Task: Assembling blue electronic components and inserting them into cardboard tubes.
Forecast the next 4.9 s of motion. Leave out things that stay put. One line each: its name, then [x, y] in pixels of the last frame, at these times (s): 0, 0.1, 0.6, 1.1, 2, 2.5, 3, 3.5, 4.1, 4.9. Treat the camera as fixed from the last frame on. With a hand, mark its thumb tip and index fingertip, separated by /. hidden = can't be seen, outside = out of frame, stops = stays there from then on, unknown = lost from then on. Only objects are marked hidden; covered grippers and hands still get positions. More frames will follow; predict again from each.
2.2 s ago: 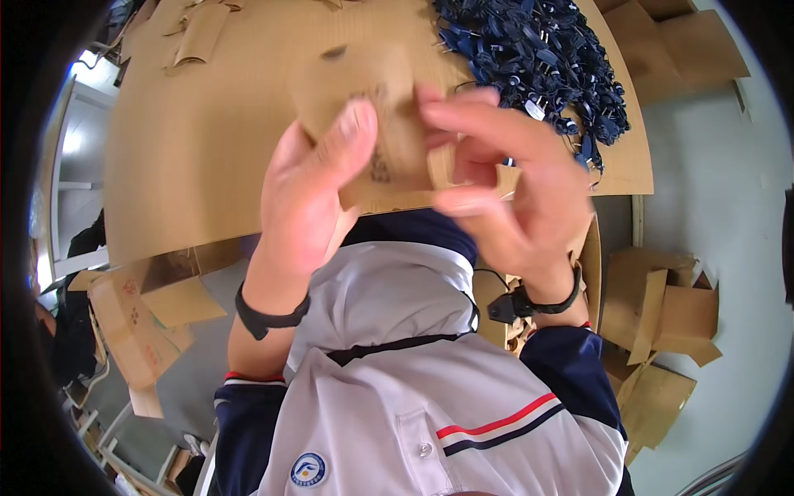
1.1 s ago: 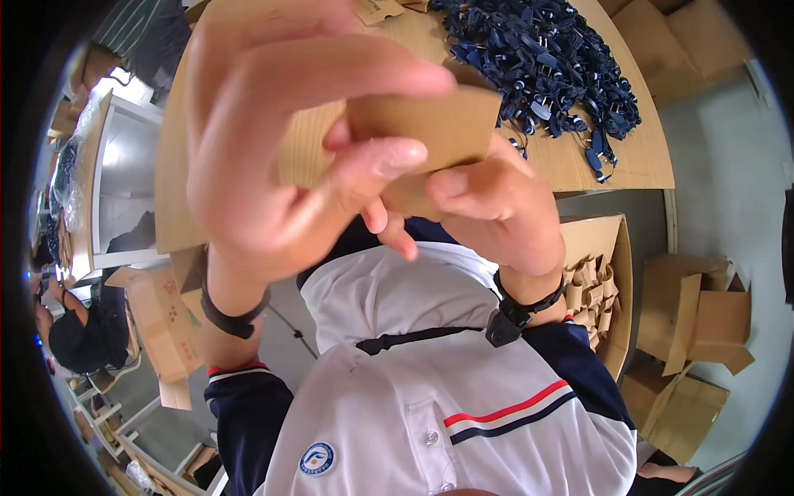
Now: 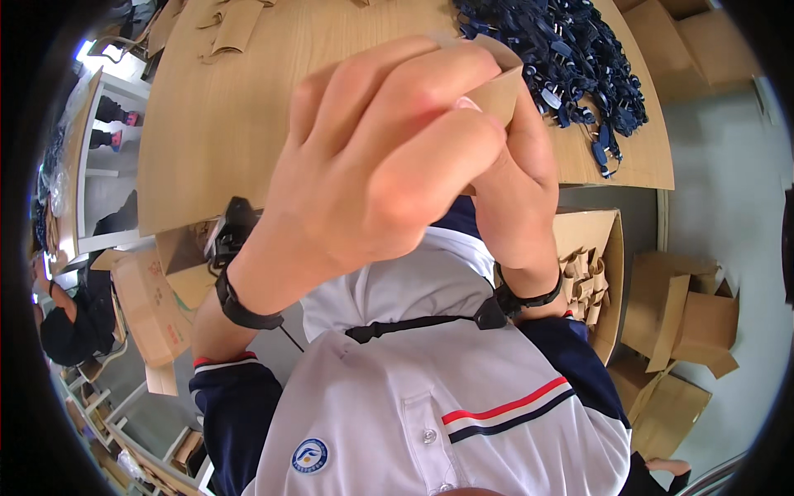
brown cardboard pillow sleeve: [494, 84] [497, 79] [434, 125] [446, 90] [463, 273] [480, 135] [491, 97] [643, 250] hidden hidden
coiled blue earphones: [605, 146] [605, 146] [605, 146] [605, 146] [605, 146] [605, 146] [605, 146] [605, 146] [611, 141] [651, 32]
left hand: [467, 157]/[489, 109] [459, 137]/[482, 121] [429, 148]/[458, 45] [431, 74]/[439, 42] [472, 240]/[486, 241] [477, 187]/[494, 133] [460, 122]/[478, 97] [505, 325]/[540, 287] [513, 288]/[542, 265] [588, 95]/[566, 67]
right hand: [455, 125]/[422, 54] [460, 109]/[432, 43] [466, 138]/[470, 106] [443, 126]/[460, 72] [471, 322]/[425, 263] [448, 173]/[467, 94] [503, 146]/[515, 119] [640, 274]/[642, 266] [599, 146]/[602, 135] [602, 80]/[633, 54]

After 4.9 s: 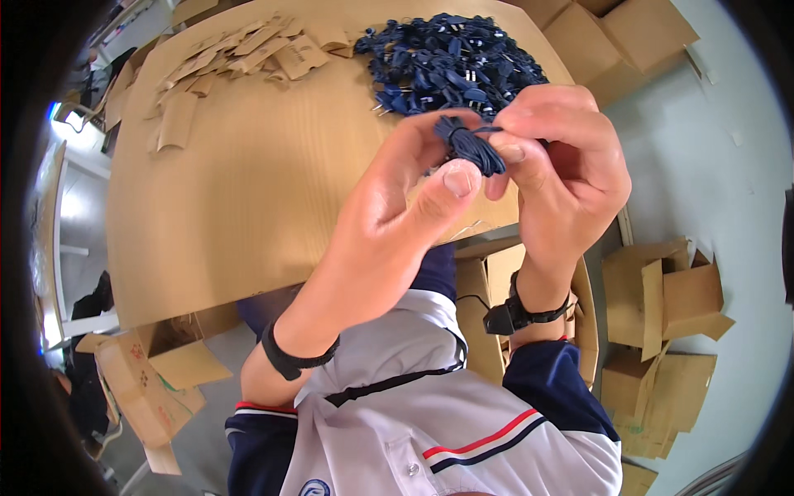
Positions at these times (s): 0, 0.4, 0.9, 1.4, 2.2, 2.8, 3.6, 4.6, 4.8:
brown cardboard pillow sleeve: [176, 122] [176, 122] [176, 122] [176, 122] [176, 122] [218, 146] [359, 224] [346, 263] [311, 203]
coiled blue earphones: [471, 145] [395, 175] [416, 281] [427, 252] [354, 248] [318, 141] [422, 143] hidden hidden
left hand: [476, 169]/[465, 130] [394, 186]/[377, 132] [405, 297]/[368, 268] [378, 228]/[389, 266] [405, 245]/[395, 217] [177, 128]/[164, 111] [403, 227]/[395, 169] [379, 276]/[385, 255] [314, 189]/[369, 174]
right hand: [494, 142]/[520, 107] [554, 174]/[528, 77] [424, 308]/[421, 250] [408, 295]/[435, 237] [414, 234]/[409, 186] [384, 116]/[387, 51] [403, 174]/[392, 88] [367, 266]/[343, 239] [387, 247]/[390, 173]

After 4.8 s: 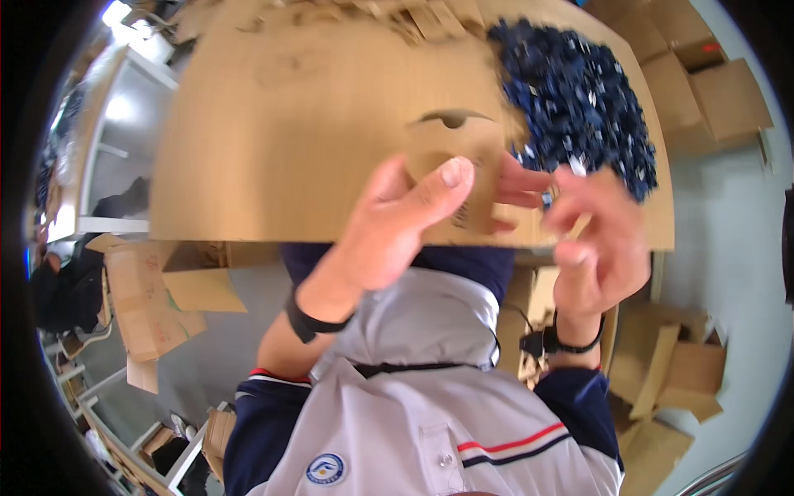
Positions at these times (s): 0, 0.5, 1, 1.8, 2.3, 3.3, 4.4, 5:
brown cardboard pillow sleeve: [454, 171] [565, 188] [534, 207] [536, 282] [563, 187] [539, 189] [523, 253] [523, 302]
left hand: [473, 159]/[513, 164] [540, 244]/[569, 165] [475, 287]/[505, 280] [533, 278]/[549, 206] [510, 215]/[537, 228] [518, 198]/[531, 146] [492, 235]/[519, 216] [517, 333]/[540, 290]
right hand: [520, 241]/[554, 175] [528, 255]/[578, 237] [528, 291]/[521, 139] [470, 260]/[494, 211] [526, 216]/[527, 153] [569, 206]/[567, 201] [493, 232]/[498, 187] [527, 378]/[462, 327]

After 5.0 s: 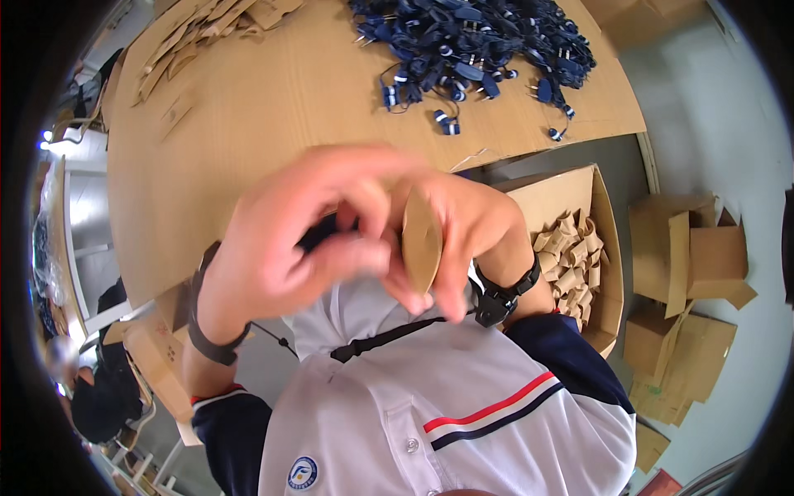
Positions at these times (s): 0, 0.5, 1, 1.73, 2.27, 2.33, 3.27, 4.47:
brown cardboard pillow sleeve: [421, 239] [576, 186] hidden hidden hidden hidden hidden hidden
brown cardboard pillow sleeve: [177, 114] [177, 114] [177, 114] [177, 114] [177, 114] [177, 114] hidden [244, 216]
coiled blue earphones: [552, 97] [552, 97] [552, 97] [481, 69] [417, 161] [429, 158] [319, 46] [260, 189]
left hand: [405, 279]/[417, 220] [442, 257]/[418, 95] [365, 219]/[336, 132] [473, 132]/[462, 57] [398, 160]/[398, 116] [401, 162]/[399, 117] [211, 124]/[192, 109] [316, 220]/[331, 156]
right hand: [441, 329]/[367, 286] [558, 194]/[578, 151] [580, 132]/[574, 104] [601, 53]/[584, 16] [441, 162]/[449, 90] [445, 162]/[443, 107] [388, 32]/outside [266, 195]/[227, 183]

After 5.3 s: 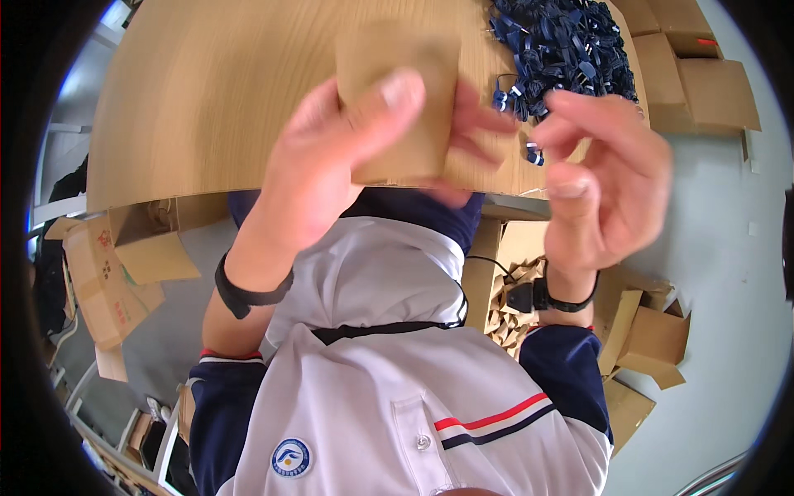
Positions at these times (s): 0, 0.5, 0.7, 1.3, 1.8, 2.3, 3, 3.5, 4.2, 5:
brown cardboard pillow sleeve: [397, 105] [604, 134] [657, 162] [700, 187] [589, 219] [563, 177] [530, 229] [556, 164] [545, 240] [602, 274]
left hand: [415, 84]/[450, 85] [548, 157]/[539, 41] [537, 137]/[541, 56] [428, 177]/[475, 141] [543, 200]/[491, 196] [537, 194]/[546, 63] [500, 212]/[593, 116] [553, 113]/[550, 110] [520, 188]/[528, 178] [508, 289]/[569, 266]
right hand: [486, 177]/[514, 105] [573, 139]/[600, 92] [602, 146]/[589, 104] [556, 77]/[441, 51] [468, 186]/[481, 142] [481, 194]/[491, 133] [540, 153]/[538, 113] [541, 132]/[533, 104] [505, 192]/[514, 143] [585, 265]/[492, 218]

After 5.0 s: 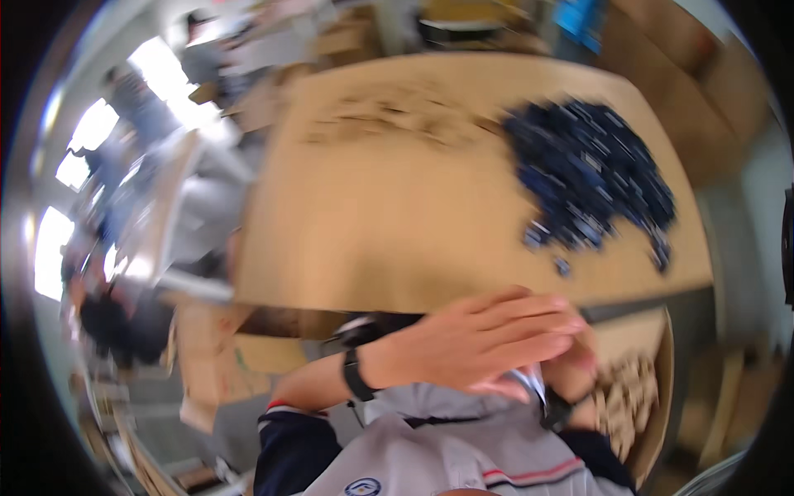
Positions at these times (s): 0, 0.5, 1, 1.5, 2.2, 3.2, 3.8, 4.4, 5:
brown cardboard pillow sleeve: [625, 341] [661, 352] hidden hidden hidden hidden hidden hidden hidden
brown cardboard pillow sleeve: hidden hidden hidden hidden hidden hidden hidden [427, 242] [467, 294]
coiled blue earphones: [659, 252] [659, 252] [660, 247] [672, 228] [511, 300] [524, 290] [531, 218] [539, 235] [479, 275]
left hand: [528, 367]/[559, 340] [522, 344]/[516, 253] [504, 345]/[520, 287] [521, 338]/[542, 287] [496, 286]/[491, 259] [508, 296]/[505, 297] [371, 142]/[361, 126] [442, 254]/[457, 211] [511, 308]/[515, 280]
right hand: [582, 338]/[522, 321] [648, 345]/[673, 329] [667, 252]/[676, 236] [670, 217]/[685, 187] [586, 275]/[567, 250] [530, 297]/[533, 272] [542, 212]/[554, 181] [626, 209]/[571, 107] [516, 269]/[495, 244]

